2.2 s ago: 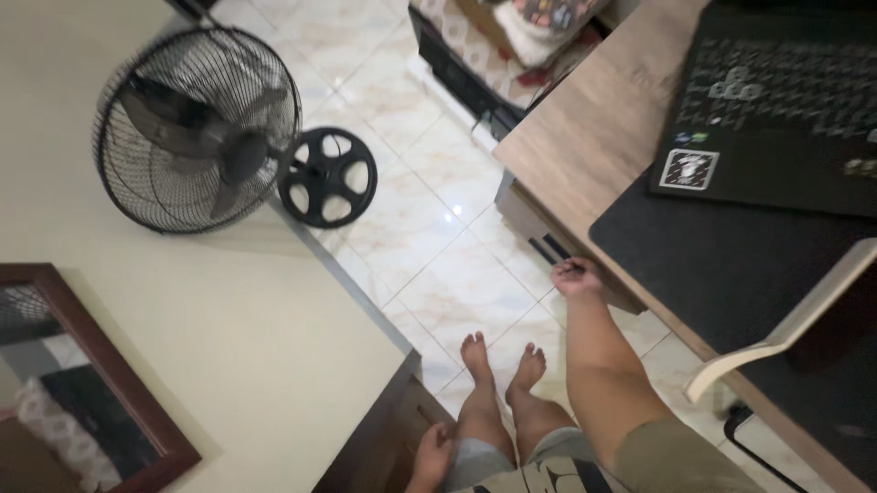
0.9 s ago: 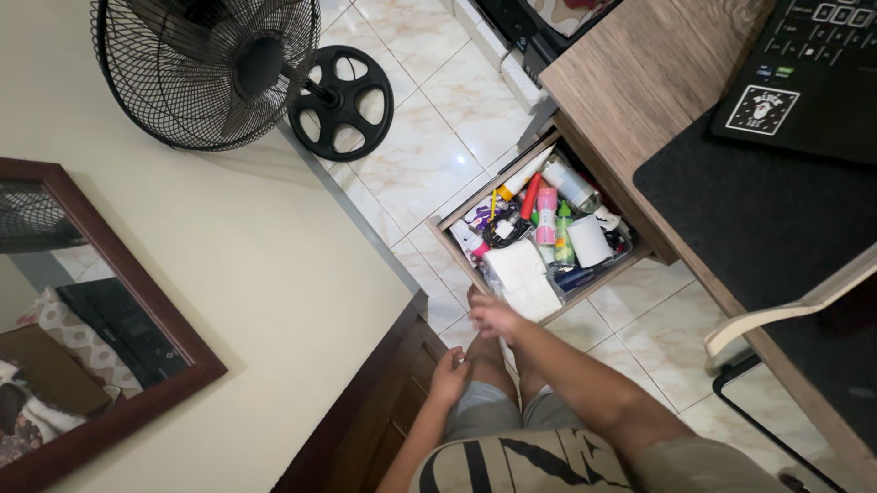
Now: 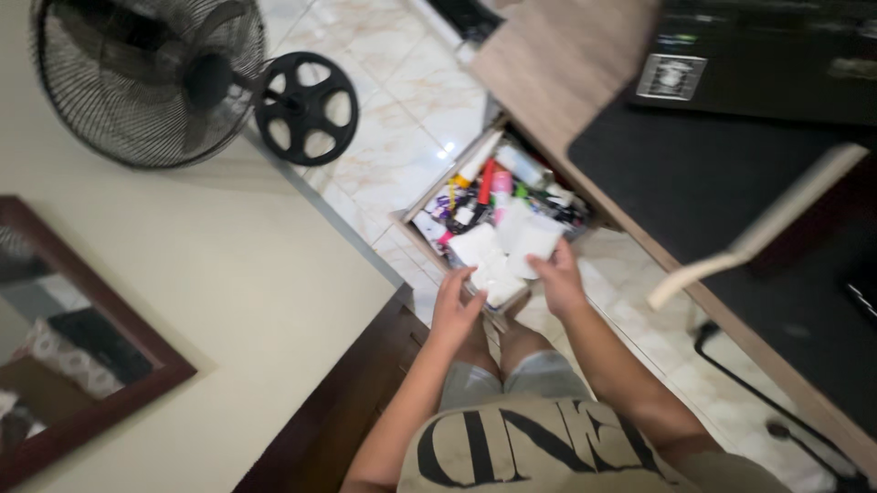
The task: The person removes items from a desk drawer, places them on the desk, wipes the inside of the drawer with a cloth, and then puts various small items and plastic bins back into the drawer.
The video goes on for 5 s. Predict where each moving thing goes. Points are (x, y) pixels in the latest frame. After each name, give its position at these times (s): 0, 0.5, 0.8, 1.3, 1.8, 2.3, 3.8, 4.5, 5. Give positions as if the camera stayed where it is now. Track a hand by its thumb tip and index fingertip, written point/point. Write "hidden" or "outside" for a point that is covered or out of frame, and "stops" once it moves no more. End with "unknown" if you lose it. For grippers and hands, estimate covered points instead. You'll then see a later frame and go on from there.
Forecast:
small white tissue roll: (532, 237) (589, 290) (556, 304) (531, 242) (648, 219) (698, 173) (775, 192) stops
plastic pack of toilet rolls: (486, 263) (486, 263) (486, 263) (486, 263) (486, 263) (474, 264) (583, 205) (703, 177) (670, 193)
long-handled cleaning brush: (774, 222) (774, 222) (774, 222) (774, 222) (774, 222) (774, 222) (767, 206) outside (533, 56)
left hand: (484, 295)/(472, 269) (569, 294)/(565, 265) (533, 288)/(528, 264) (508, 238)/(524, 211) (544, 253)/(555, 235) (472, 282)/(461, 265) (577, 208)/(545, 177) (679, 174)/(679, 133) (467, 265)/(456, 228)
right hand: (528, 257)/(538, 231) (640, 298)/(684, 275) (707, 281)/(732, 281) (656, 272)/(688, 260) (635, 217)/(666, 215) (659, 200)/(723, 184) (648, 245)/(664, 228) (772, 299)/(854, 282) (529, 164)/(564, 103)

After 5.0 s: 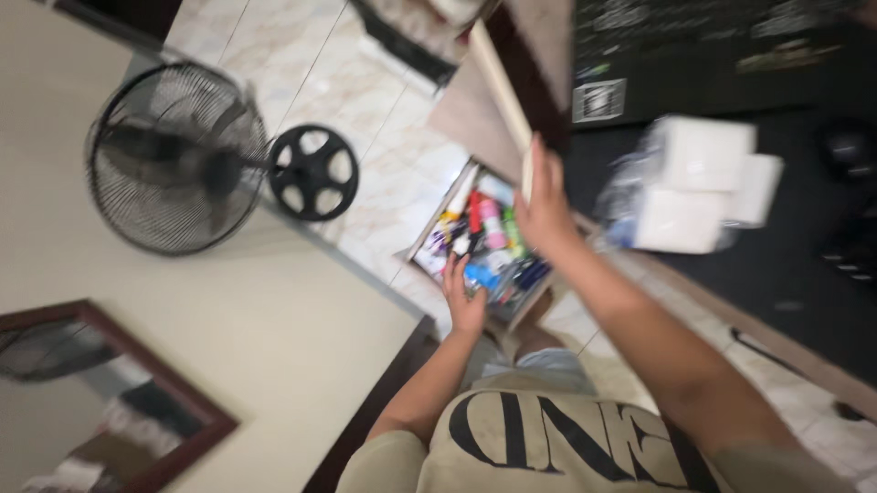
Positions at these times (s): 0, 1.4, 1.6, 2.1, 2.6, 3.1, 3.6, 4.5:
long-handled cleaning brush: (507, 96) (508, 51) stops
pink powder bottle: (492, 226) (477, 250) (481, 257) (751, 270) (840, 237) (826, 197) (842, 173) hidden
coiled black cable with white plug: (462, 242) (449, 255) (454, 263) (713, 247) (772, 237) stops
green spray bottle: (514, 233) (514, 233) (514, 233) (514, 233) (514, 233) (514, 233) (514, 233) (496, 227)
left hand: (481, 287)/(465, 255) (445, 265)/(439, 242) (447, 259)/(451, 248) (707, 269)/(707, 219) (591, 268)/(606, 252) (504, 261)/(506, 246) (447, 272)/(446, 268) (447, 260)/(423, 241)
right hand: (520, 192)/(541, 136) (467, 254)/(475, 236) (475, 263)/(468, 242) (721, 274)/(763, 245) (802, 245)/outside (871, 233)/outside (827, 229)/(828, 217) (476, 238)/(508, 220)

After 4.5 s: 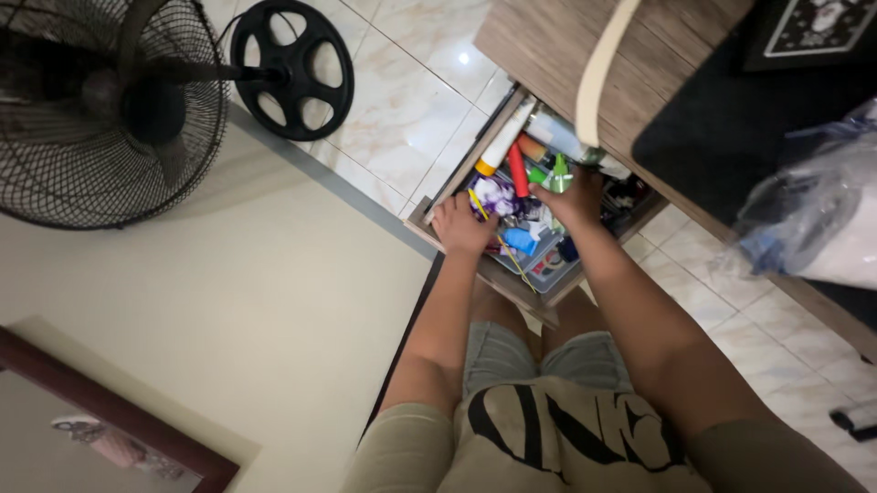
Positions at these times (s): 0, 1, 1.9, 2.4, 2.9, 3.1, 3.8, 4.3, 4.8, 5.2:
purple and white packet: (493, 196) (490, 201) (606, 204) outside outside outside stops
long yellow strip: (504, 248) (504, 241) (613, 279) outside outside stops
red tube-shaped tool: (518, 170) (529, 172) (667, 164) outside outside outside stops
green spray bottle: (560, 175) (541, 193) (657, 252) outside outside outside stops
left hand: (497, 223)/(465, 197) (496, 220)/(477, 202) (638, 246)/(626, 192) outside outside outside unknown
right hand: (531, 189)/(574, 164) (524, 210)/(532, 183) (668, 228)/(688, 187) outside outside outside unknown

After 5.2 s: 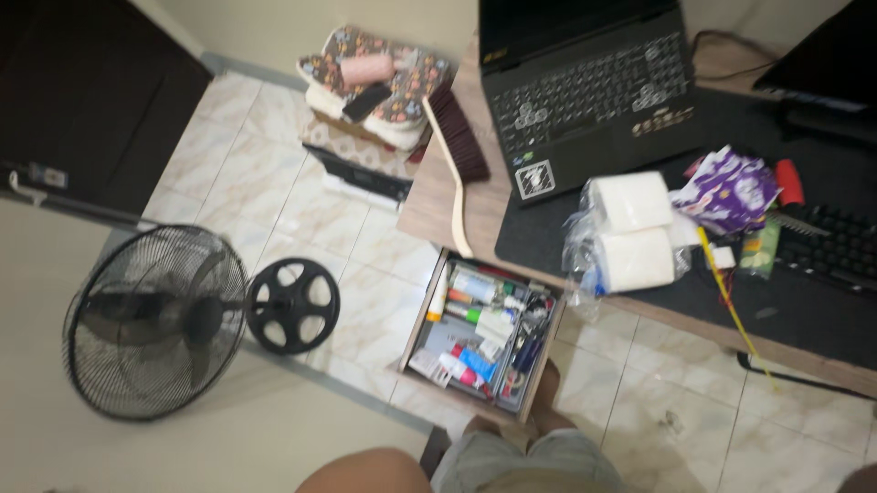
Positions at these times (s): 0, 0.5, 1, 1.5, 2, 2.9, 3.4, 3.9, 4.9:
white lotion tube with orange cap: (438, 294) (438, 294) (438, 294) (452, 278) (461, 317) (804, 196) (797, 196) stops
clear pump bottle with blue label: (474, 286) (474, 286) (474, 286) (481, 289) (489, 316) (817, 213) (815, 165) hidden hidden
flat pale green and white packet: (496, 326) (496, 326) (496, 326) (496, 326) (496, 326) (496, 326) (496, 326) (496, 326) (566, 289)
left hand: outside/(475, 491) (353, 482)/(420, 383) (463, 334)/(447, 314) (447, 303)/(437, 283) (470, 324)/(465, 311) (822, 257)/(779, 217) (676, 336)/(677, 304) (474, 392)/(461, 378) (463, 373)/(454, 350)
right hand: (558, 279)/(554, 266) (698, 302)/(631, 247) (505, 329)/(510, 312) (484, 318)/(495, 298) (495, 340)/(491, 323) (784, 246)/(821, 220) (792, 207)/(832, 193) (655, 307)/(672, 290) (565, 299)/(573, 284)

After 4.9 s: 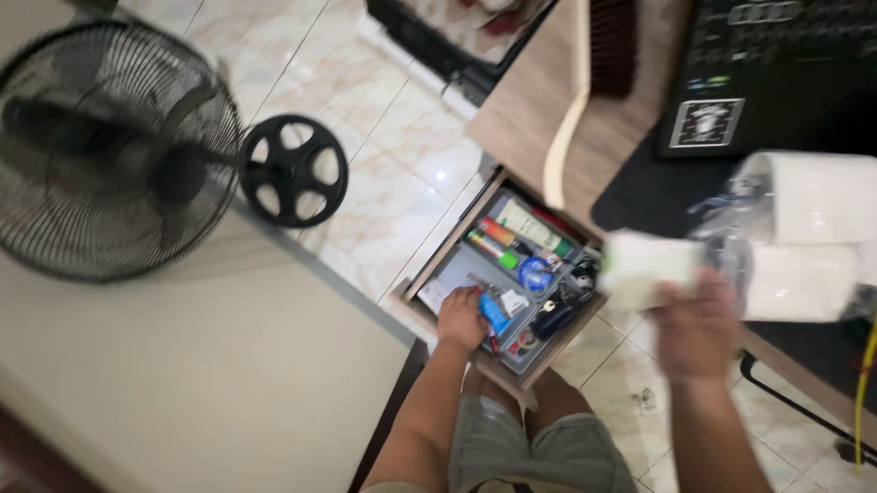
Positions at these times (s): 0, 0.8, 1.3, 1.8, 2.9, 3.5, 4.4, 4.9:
flat pale green and white packet: (651, 268) hidden hidden hidden outside stops
gray plastic bin with blue and pink tubes: (477, 294) (477, 294) (479, 297) (478, 309) (583, 408) (642, 481) outside outside
gray plastic bin with green-capped tubes: (521, 244) (521, 244) (526, 233) (531, 236) (725, 373) (799, 442) outside outside
left hand: (480, 317)/(477, 290) (482, 321)/(470, 293) (451, 319)/(431, 295) (432, 314)/(410, 299) (541, 384)/(519, 354) (586, 457)/(570, 420) outside/(866, 383) outside
right hand: (672, 289)/(689, 274) (508, 281)/(518, 272) (517, 284)/(526, 283) (517, 295)/(528, 292) (671, 433)/(683, 433) outside outside outside

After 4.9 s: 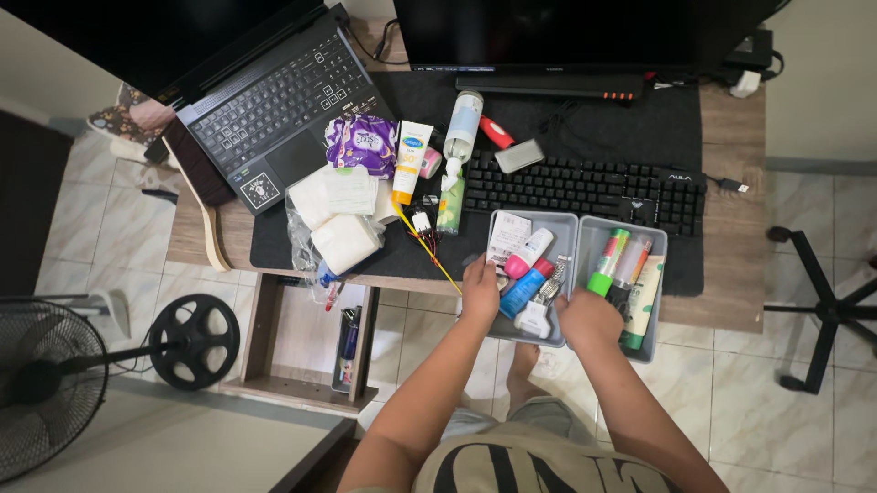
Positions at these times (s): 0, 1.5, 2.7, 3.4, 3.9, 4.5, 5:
gray plastic bin with blue and pink tubes: (528, 275) (584, 249) hidden hidden hidden hidden hidden
gray plastic bin with green-capped tubes: (619, 285) (660, 256) hidden hidden hidden hidden hidden
small round black object: (492, 339) (492, 339) (511, 352) (514, 327) hidden hidden hidden
left hand: (490, 263)/(488, 254) (413, 356)/(408, 340) (419, 326)/(413, 318) (411, 338)/(406, 331) (414, 336)/(410, 329) (415, 333)/(411, 326) (422, 332)/(420, 325)
right hand: (560, 297)/(574, 303) (547, 378)/(548, 370) (516, 363)/(518, 358) (508, 332)/(512, 317) (504, 342)/(506, 322) (480, 333)/(481, 307) (476, 343)/(469, 334)

